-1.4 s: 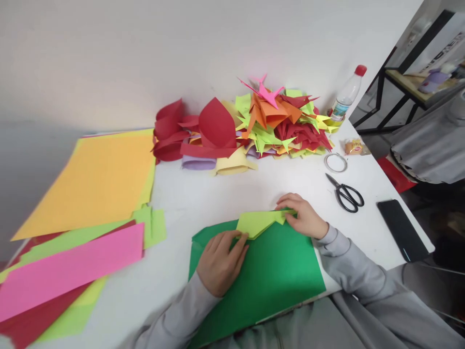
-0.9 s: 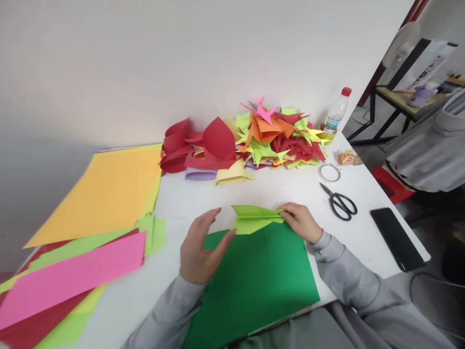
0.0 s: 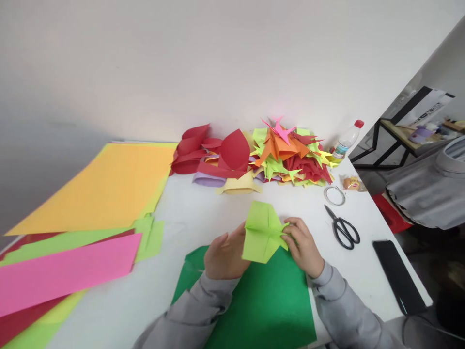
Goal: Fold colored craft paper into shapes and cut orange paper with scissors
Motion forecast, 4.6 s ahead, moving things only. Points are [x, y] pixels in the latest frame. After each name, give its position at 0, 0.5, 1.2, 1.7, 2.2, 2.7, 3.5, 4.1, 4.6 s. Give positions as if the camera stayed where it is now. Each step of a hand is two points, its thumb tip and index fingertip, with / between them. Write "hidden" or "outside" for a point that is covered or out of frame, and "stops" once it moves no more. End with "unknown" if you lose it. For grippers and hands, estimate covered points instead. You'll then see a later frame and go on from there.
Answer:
lime green paper airplane: [264, 233] [295, 224] [272, 248] [270, 249] [270, 257] [263, 293] [273, 251] [268, 254] [267, 256]
left hand: [225, 230]/[260, 216] [276, 265]/[281, 233] [253, 230]/[250, 225] [238, 223]/[240, 220] [234, 220]/[242, 222] [257, 242]/[256, 244] [236, 219]/[254, 228] [249, 236]/[252, 228] [251, 235]/[250, 236]
right hand: [286, 235]/[281, 235] [280, 243]/[286, 252] [273, 273]/[265, 257] [273, 276]/[268, 267] [283, 278]/[267, 269] [292, 296]/[270, 294] [287, 272]/[273, 260] [279, 278]/[266, 264] [280, 278]/[270, 267]

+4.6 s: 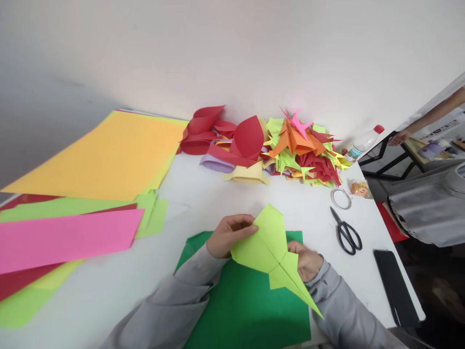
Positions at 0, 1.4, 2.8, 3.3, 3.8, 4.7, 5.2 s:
lime green paper airplane: [272, 251] [296, 237] [291, 234] [300, 223] [303, 221] [324, 230] [316, 232]
left hand: [259, 227]/[256, 229] [285, 254]/[275, 262] [287, 257]/[275, 263] [291, 271]/[281, 270] [289, 270]/[281, 269] [272, 239]/[272, 236] [271, 238]/[268, 237]
right hand: [283, 274]/[273, 262] [285, 258]/[268, 248] [283, 259]/[275, 246] [294, 239]/[290, 239] [296, 236]/[295, 234] [311, 225]/[300, 221] [304, 230]/[296, 221]

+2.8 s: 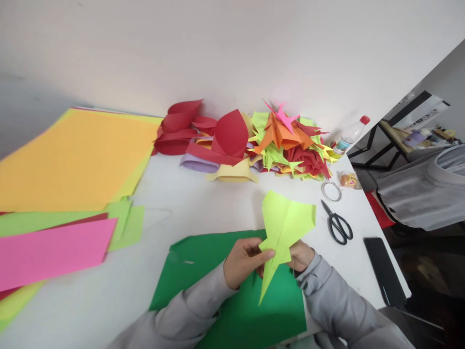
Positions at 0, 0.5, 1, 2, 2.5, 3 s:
lime green paper airplane: [282, 231] [291, 219] [294, 217] [315, 224] [307, 227] [315, 224]
left hand: [278, 254]/[267, 262] [283, 268]/[273, 267] [281, 267]/[273, 266] [262, 237]/[262, 235] [260, 237]/[257, 236] [262, 237]/[260, 239]
right hand: [274, 257]/[267, 244] [285, 235]/[282, 236] [288, 232]/[286, 230] [302, 220]/[291, 216] [296, 225]/[287, 217] unknown

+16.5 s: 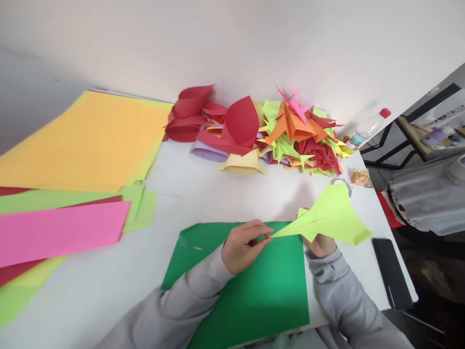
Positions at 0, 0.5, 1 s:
right hand: [313, 214]/[307, 213] [313, 211]/[306, 211] [307, 217]/[304, 202]

